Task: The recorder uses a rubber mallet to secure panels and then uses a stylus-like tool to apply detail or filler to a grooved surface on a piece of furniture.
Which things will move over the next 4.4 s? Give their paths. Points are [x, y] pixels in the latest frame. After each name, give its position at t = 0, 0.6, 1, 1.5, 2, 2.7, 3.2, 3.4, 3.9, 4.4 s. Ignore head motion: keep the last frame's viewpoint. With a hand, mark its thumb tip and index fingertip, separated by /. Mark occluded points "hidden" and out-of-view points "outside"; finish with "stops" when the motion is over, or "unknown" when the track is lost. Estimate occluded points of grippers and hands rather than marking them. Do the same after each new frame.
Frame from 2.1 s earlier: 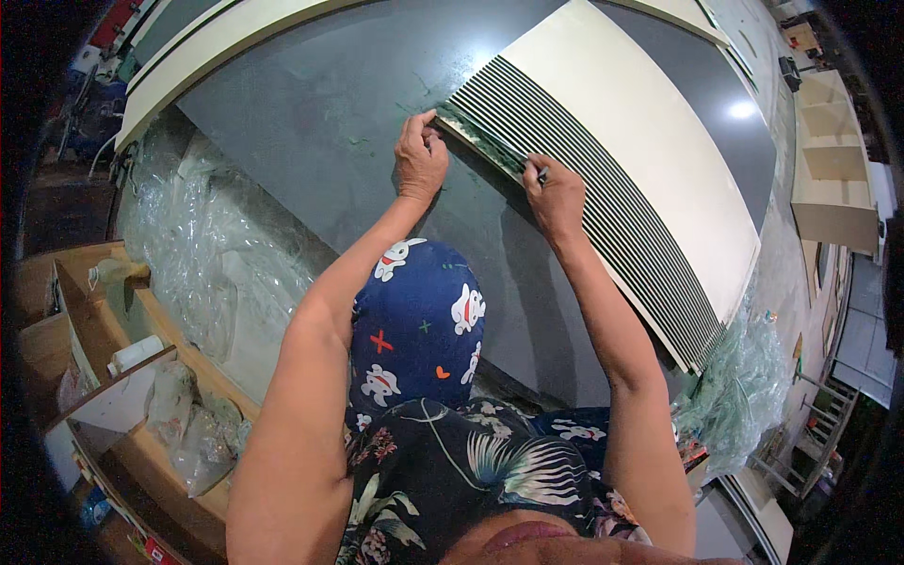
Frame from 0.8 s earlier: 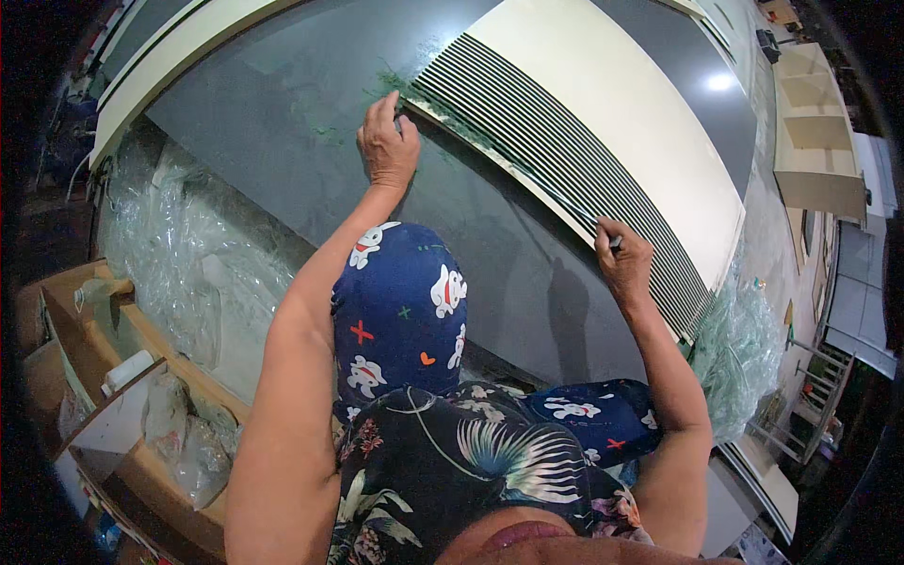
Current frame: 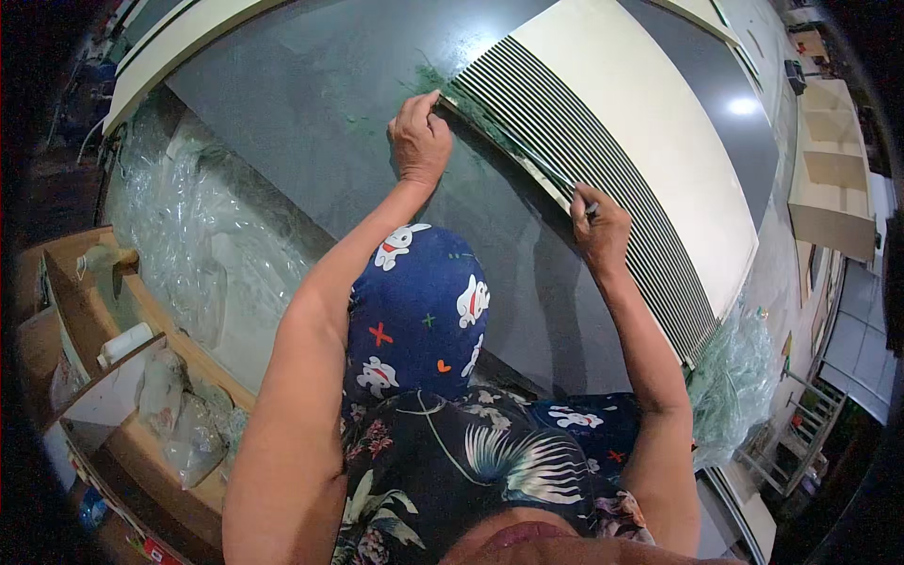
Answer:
long thin metal scraping tool with dark handle: [552, 175] [529, 146] [522, 133] [614, 164] [622, 180] [725, 196] [736, 212] [733, 208] [695, 173] [632, 162]
left hand: [431, 115]/[435, 94] [434, 118]/[421, 83] [430, 116]/[410, 83] [522, 204]/[539, 167] [378, 94]/[351, 80] [695, 474]/[717, 454] [671, 527]/[696, 517] [664, 530]/[692, 519] [664, 523]/[697, 509] [653, 371]/[677, 355]
right hand: [574, 194]/[575, 185] [552, 167]/[553, 158] [543, 150]/[543, 143] [628, 185]/[626, 177] [639, 201]/[637, 194] [724, 215]/[722, 210] [735, 232]/[737, 227] [734, 228]/[737, 223] [703, 200]/[705, 192] [649, 189]/[648, 180]

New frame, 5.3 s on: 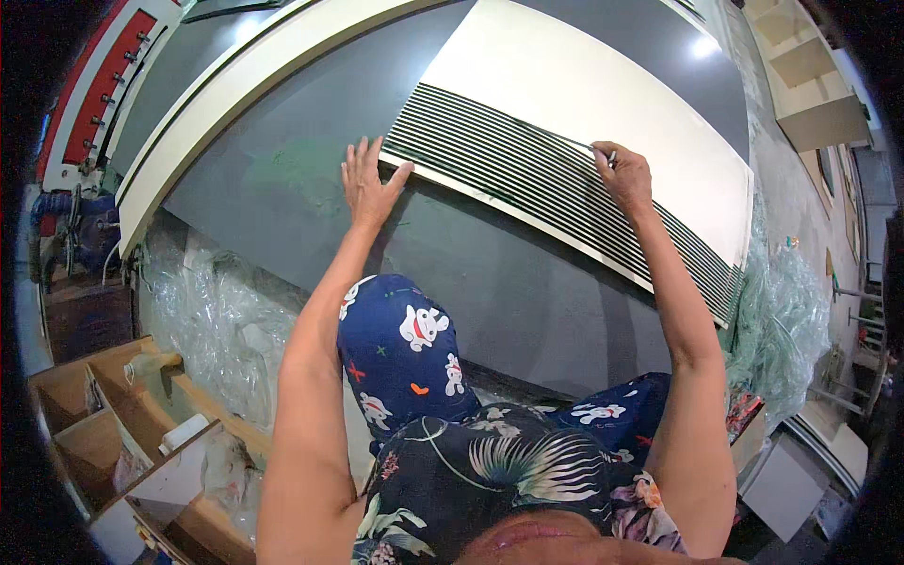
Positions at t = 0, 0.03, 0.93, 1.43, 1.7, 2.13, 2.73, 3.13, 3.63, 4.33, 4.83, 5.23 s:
long thin metal scraping tool with dark handle: [572, 141] [571, 141] [458, 86] [616, 159] [639, 180] [632, 179] [546, 122] [462, 91] [611, 144] [683, 221] [669, 202] [671, 208]
right hand: [596, 153]/[593, 147] [596, 154]/[594, 148] [485, 95]/[485, 92] [637, 173]/[636, 167] [661, 194]/[658, 189] [653, 193]/[650, 187] [568, 133]/[566, 129] [483, 97]/[484, 93] [636, 156]/[633, 149] [697, 233]/[696, 230] [688, 212]/[686, 208] [688, 222]/[683, 218]

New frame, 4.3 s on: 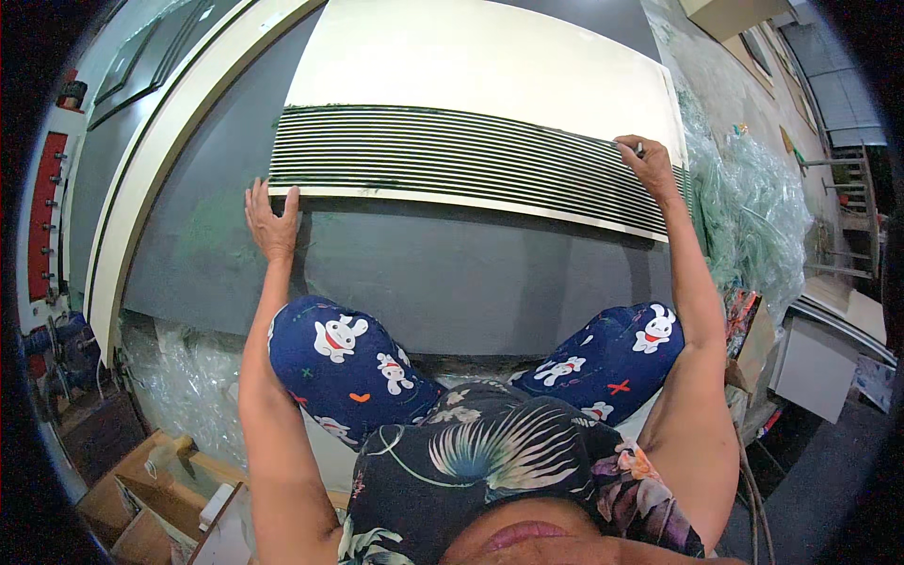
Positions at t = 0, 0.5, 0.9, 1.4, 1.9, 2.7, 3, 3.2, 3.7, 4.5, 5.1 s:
long thin metal scraping tool with dark handle: [599, 140] [577, 125] [582, 131] [586, 130] [559, 120] [576, 127] [591, 131] [572, 126] stops
right hand: [618, 146]/[617, 144] [600, 129]/[598, 125] [604, 138]/[600, 137] [606, 135]/[603, 132] [584, 125]/[583, 121] [600, 133]/[599, 130] [608, 137]/[607, 134] [594, 134]/[594, 131] stops

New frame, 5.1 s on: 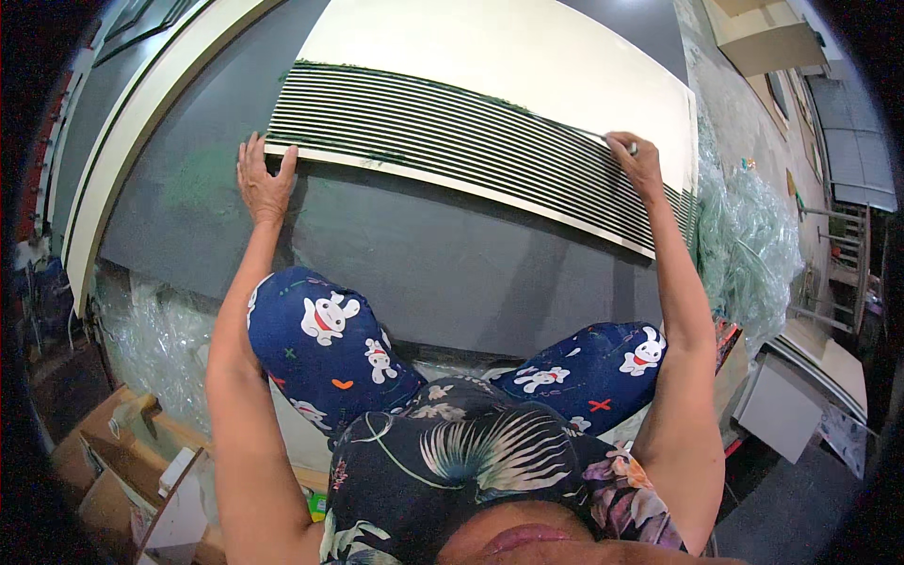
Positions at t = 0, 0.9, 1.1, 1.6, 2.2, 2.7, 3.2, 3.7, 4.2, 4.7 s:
long thin metal scraping tool with dark handle: [588, 131] [583, 131] [602, 142] [589, 135] [552, 118] [523, 103] [506, 95] [491, 89] [396, 61] [389, 61]
right hand: [613, 145]/[612, 142] [604, 142]/[602, 139] [616, 150]/[614, 147] [609, 142]/[608, 138] [578, 128]/[577, 123] [551, 113]/[552, 109] [530, 102]/[532, 99] [513, 93]/[515, 90] [417, 63]/[422, 62] [409, 60]/[413, 60]

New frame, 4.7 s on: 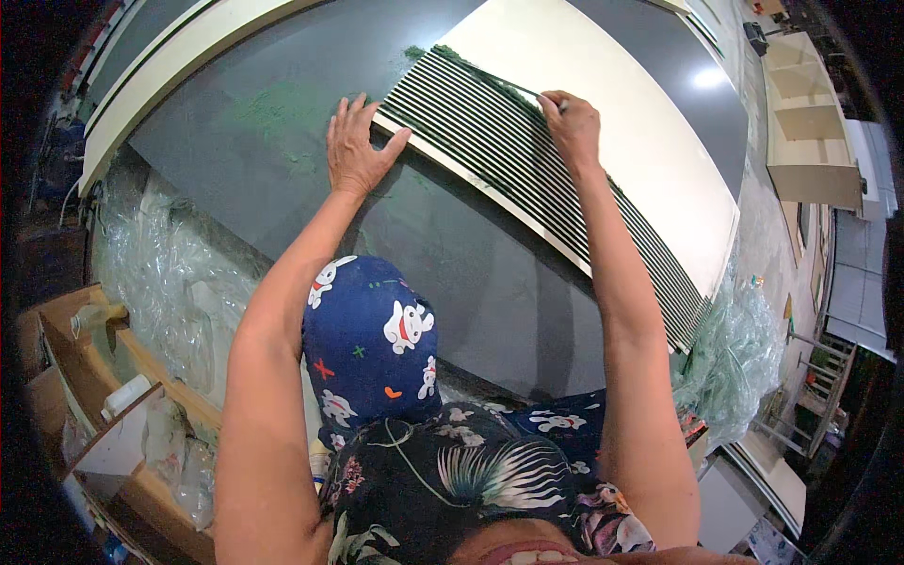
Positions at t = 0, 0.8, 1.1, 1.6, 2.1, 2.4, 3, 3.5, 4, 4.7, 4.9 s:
long thin metal scraping tool with dark handle: [518, 88] [637, 174] [661, 233] [661, 244] [664, 246] [648, 221] [637, 208] [634, 201] [564, 127] [550, 112] [488, 75]
right hand: [538, 97]/[538, 97] [653, 188]/[653, 183] [674, 249]/[674, 245] [673, 259]/[674, 255] [677, 259]/[677, 255] [664, 237]/[663, 233] [653, 224]/[653, 221] [650, 216]/[649, 213] [585, 143]/[586, 142] [568, 124]/[570, 120] [507, 85]/[509, 83]

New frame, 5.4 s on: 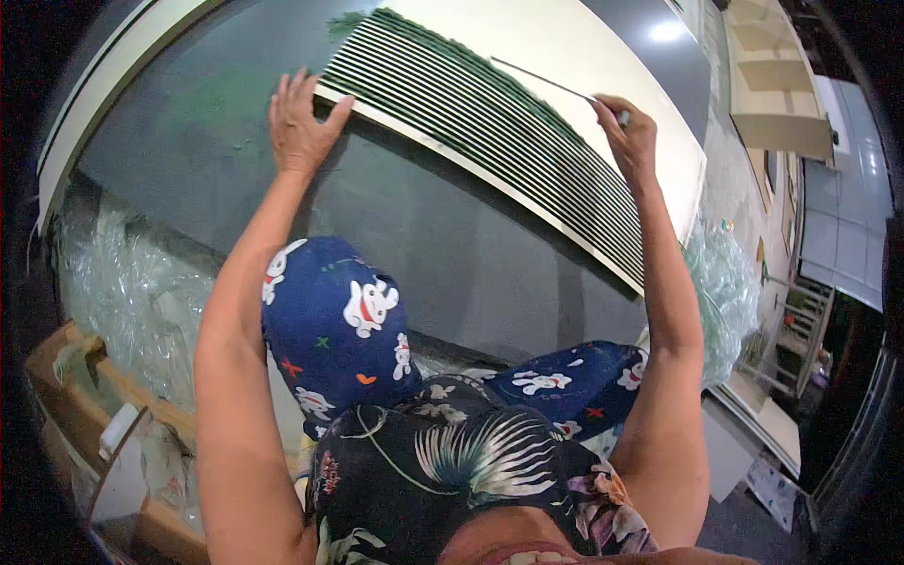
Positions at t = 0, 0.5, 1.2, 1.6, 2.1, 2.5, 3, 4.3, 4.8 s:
long thin metal scraping tool with dark handle: [572, 92] [629, 188] [627, 185] [609, 167] [535, 92] [527, 87] [476, 56] [567, 131] [496, 70]
right hand: [594, 105]/[596, 101] [644, 201]/[642, 197] [640, 199]/[638, 194] [622, 178]/[622, 175] [551, 102]/[553, 100] [548, 98]/[550, 96] [492, 65]/[494, 64] [585, 145]/[586, 140] [514, 82]/[517, 81]

